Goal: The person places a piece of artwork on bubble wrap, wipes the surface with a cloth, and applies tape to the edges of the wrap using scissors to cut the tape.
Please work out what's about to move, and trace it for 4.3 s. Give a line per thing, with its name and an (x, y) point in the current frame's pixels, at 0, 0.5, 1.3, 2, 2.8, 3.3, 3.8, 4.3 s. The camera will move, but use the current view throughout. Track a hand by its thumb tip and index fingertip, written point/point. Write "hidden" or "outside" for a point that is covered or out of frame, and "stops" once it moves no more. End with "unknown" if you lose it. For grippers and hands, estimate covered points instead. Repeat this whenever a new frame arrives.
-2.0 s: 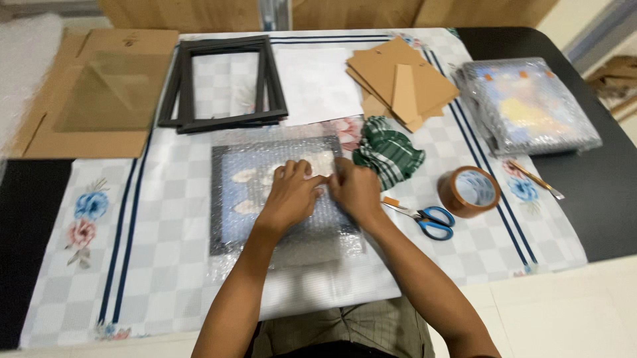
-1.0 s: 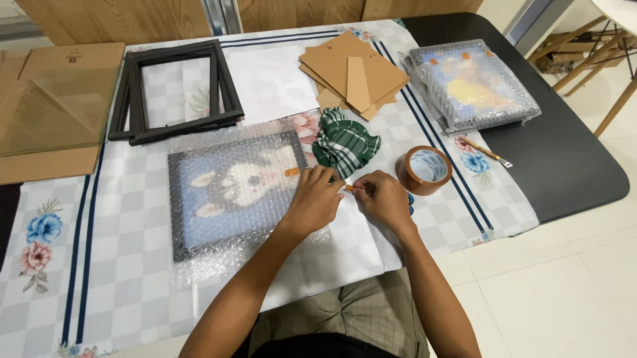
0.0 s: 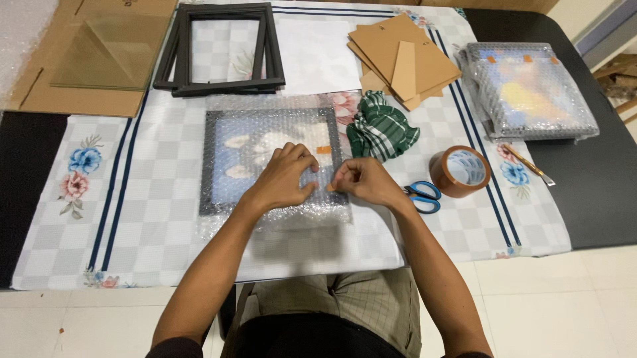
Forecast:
roll of brown packing tape: (461, 171) (461, 171) (461, 171) (444, 171) (404, 159) (344, 125) (340, 125) (331, 129)
left hand: (313, 189)/(312, 174) (320, 190)/(314, 174) (328, 195)/(325, 176) (458, 194)/(455, 177) (394, 189)/(416, 145) (335, 154)/(339, 112) (331, 155)/(326, 122) (330, 155)/(334, 142)
right hand: (336, 188)/(336, 184) (329, 193)/(332, 191) (402, 175)/(404, 161) (443, 202)/(454, 187) (403, 192)/(408, 172) (348, 153)/(347, 137) (343, 151)/(342, 140) (339, 136)/(345, 126)

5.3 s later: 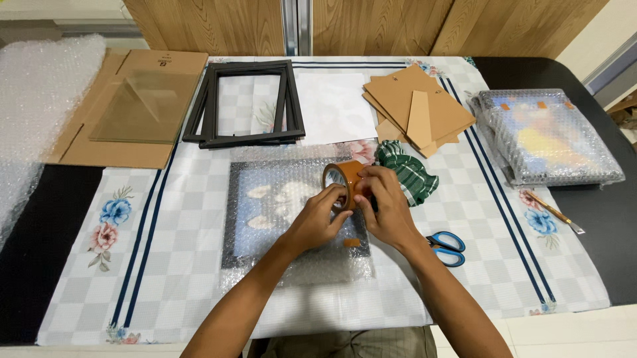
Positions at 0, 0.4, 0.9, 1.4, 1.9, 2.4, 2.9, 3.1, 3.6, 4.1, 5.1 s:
roll of brown packing tape: (344, 184) (344, 183) (347, 183) (344, 182) (342, 180) (340, 189) (333, 185) (332, 189) (332, 184) (345, 195) (342, 203)
blue-handled scissors: (438, 247) (438, 247) (438, 247) (438, 247) (438, 247) (438, 247) (438, 247) (438, 247) (438, 247) (438, 247) (411, 211)
left hand: (351, 212)/(351, 198) (351, 212)/(352, 198) (351, 213)/(356, 196) (348, 209)/(354, 191) (347, 204)/(349, 182) (336, 192)/(347, 168) (326, 185)/(330, 162) (329, 172)/(327, 170) (324, 168)/(327, 165) (339, 176)/(340, 174) (338, 185)/(337, 183)
right hand: (357, 193)/(356, 188) (355, 196)/(352, 194) (355, 191)/(363, 186) (354, 192)/(353, 179) (356, 194)/(356, 198) (364, 177)/(353, 169) (347, 164)/(338, 159) (337, 167)/(330, 160) (337, 194)/(350, 164) (378, 212)/(385, 198) (418, 223)/(415, 203)

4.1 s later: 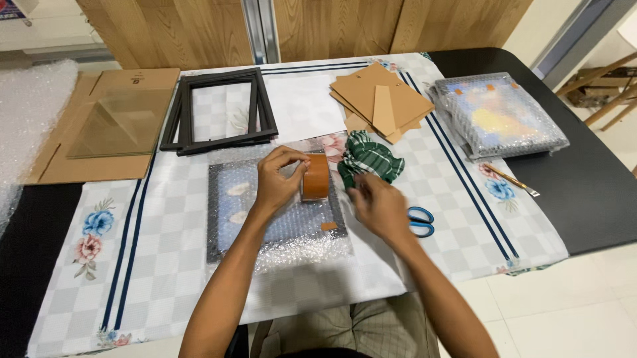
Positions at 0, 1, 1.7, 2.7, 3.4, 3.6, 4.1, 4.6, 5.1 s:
roll of brown packing tape: (315, 177) (312, 185) (311, 178) (303, 180) (371, 145) (365, 147) stops
blue-handled scissors: (416, 222) (374, 185) (342, 173) (368, 216) (382, 213) stops
small piece of brown tape: hidden hidden hidden (294, 155) (301, 168) (304, 173) (313, 152) stops
left hand: (308, 163)/(309, 160) (308, 170)/(307, 168) (305, 164)/(308, 165) (305, 177)/(294, 153) (300, 176)/(302, 168) (301, 182)/(305, 174) (294, 183)/(294, 165) (304, 189)/(296, 170) (302, 184)/(301, 160)
right hand: (349, 193)/(354, 180) (384, 198)/(380, 180) (355, 182)/(350, 170) (354, 201)/(357, 190) (352, 156)/(359, 154) (314, 170)/(306, 160) (317, 154)/(310, 149) (316, 151)/(316, 143) (315, 153)/(318, 144)

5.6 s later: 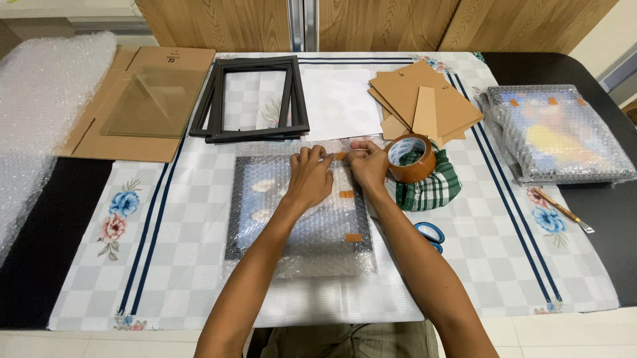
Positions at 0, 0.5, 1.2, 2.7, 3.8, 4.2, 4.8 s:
bubble-wrapped framed husky picture: (299, 206) (298, 207) (298, 206) (302, 129) (304, 200) (309, 200) (303, 201)
roll of brown packing tape: (410, 157) (410, 157) (410, 157) (410, 157) (410, 157) (410, 157) (420, 171)
green plaid cloth: (430, 185) (430, 185) (430, 185) (430, 185) (430, 185) (430, 185) (568, 235)
left hand: (329, 175)/(332, 160) (332, 172)/(337, 163) (235, 190)/(226, 194) (217, 159)/(205, 140) (228, 206)/(240, 204) (331, 215)/(325, 186) (404, 196)/(411, 170)
right hand: (351, 157)/(353, 146) (350, 158)/(351, 149) (361, 191)/(367, 194) (385, 154)/(382, 141) (368, 210)/(365, 206) (412, 202)/(454, 159) (490, 198)/(520, 186)

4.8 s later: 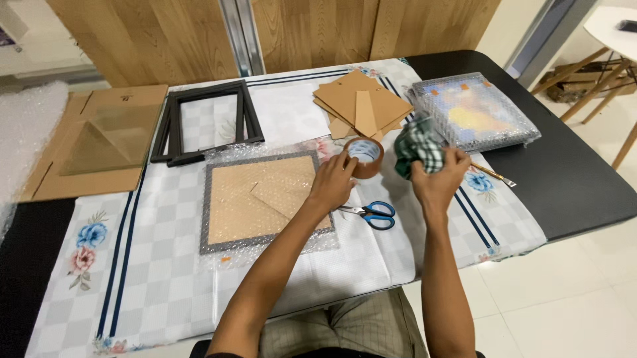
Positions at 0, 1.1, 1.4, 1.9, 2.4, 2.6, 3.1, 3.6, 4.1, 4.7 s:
bubble-wrapped framed husky picture: (267, 202) (268, 202) (262, 204) (271, 200) (271, 204) (273, 203) (268, 201) (275, 204) (282, 207) (286, 208)
green plaid cloth: (420, 149) (230, 192) (266, 178) (276, 218) (274, 183) (281, 161) (265, 169) (282, 158) (423, 165) (428, 179)
left hand: (355, 181)/(357, 158) (210, 193)/(208, 186) (214, 183)/(218, 172) (233, 195)/(232, 182) (231, 195)/(229, 177) (230, 193)/(226, 178) (216, 189)/(209, 171) (216, 207)/(215, 177) (225, 210)/(234, 182) (275, 196)/(281, 189)
right hand: (420, 167)/(439, 152) (248, 207)/(236, 193) (279, 202)/(272, 178) (289, 234)/(280, 212) (285, 205)/(278, 179) (285, 179)/(282, 161) (279, 189)/(272, 167) (299, 178)/(290, 159) (420, 183)/(434, 165) (321, 214)/(322, 210)

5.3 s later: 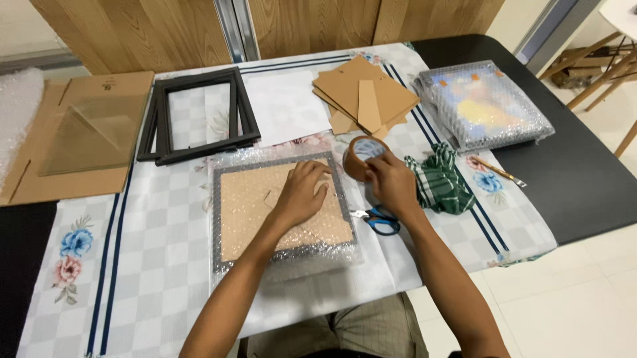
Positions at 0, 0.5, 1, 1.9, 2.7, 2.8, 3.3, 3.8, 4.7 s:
roll of brown packing tape: (365, 157) (321, 165) (302, 168) (305, 170) (304, 176) (304, 176) (303, 178) (307, 174) (307, 174)
blue-handled scissors: (372, 218) (372, 218) (372, 218) (372, 218) (372, 218) (372, 218) (372, 218) (371, 218) (369, 168)
left hand: (324, 187)/(332, 175) (332, 190)/(323, 184) (296, 176)/(295, 158) (300, 168)/(297, 168) (303, 181)/(300, 160) (303, 183)/(300, 164) (300, 166)/(299, 164) (298, 164)/(298, 165) (297, 180)/(299, 169)
right hand: (368, 173)/(367, 163) (338, 187)/(335, 169) (311, 184)/(308, 170) (315, 182)/(312, 170) (305, 171)/(305, 169) (305, 171)/(305, 170) (301, 166)/(301, 164) (385, 224)/(383, 215) (378, 177)/(369, 158)

